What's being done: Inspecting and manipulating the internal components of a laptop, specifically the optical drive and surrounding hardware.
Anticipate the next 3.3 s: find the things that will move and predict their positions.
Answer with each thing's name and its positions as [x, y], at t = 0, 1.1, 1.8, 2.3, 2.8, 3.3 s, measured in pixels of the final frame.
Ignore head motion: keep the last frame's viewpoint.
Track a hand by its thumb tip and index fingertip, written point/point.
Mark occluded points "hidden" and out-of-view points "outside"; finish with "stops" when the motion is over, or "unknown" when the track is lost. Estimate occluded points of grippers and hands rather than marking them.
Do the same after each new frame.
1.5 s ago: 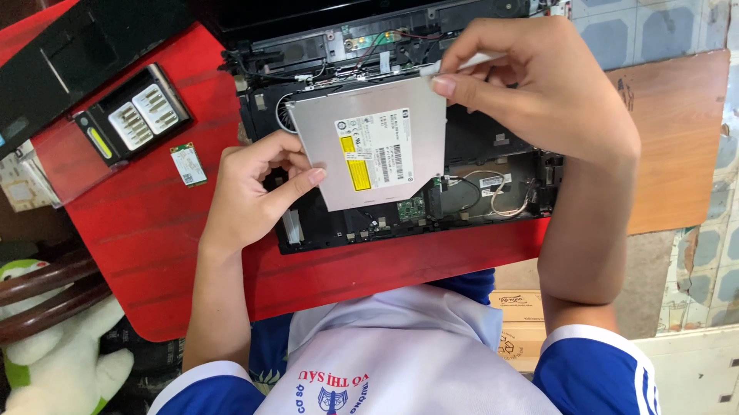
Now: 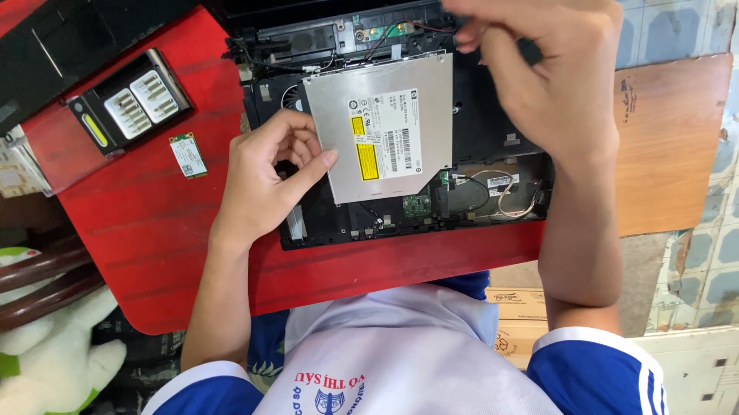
white screwdriver: hidden [424, 80] [432, 56] [435, 53] [445, 32] [446, 38]
left hand: [336, 155]/[321, 142] [373, 198]/[341, 106] [376, 206]/[349, 98] [375, 207]/[345, 98] [375, 201]/[345, 98] [372, 198]/[343, 95]
right hand: [503, 21]/[449, 9] [444, 180]/[398, 81] [452, 169]/[409, 58] [450, 172]/[411, 53] [459, 159]/[424, 34] [455, 157]/[422, 38]

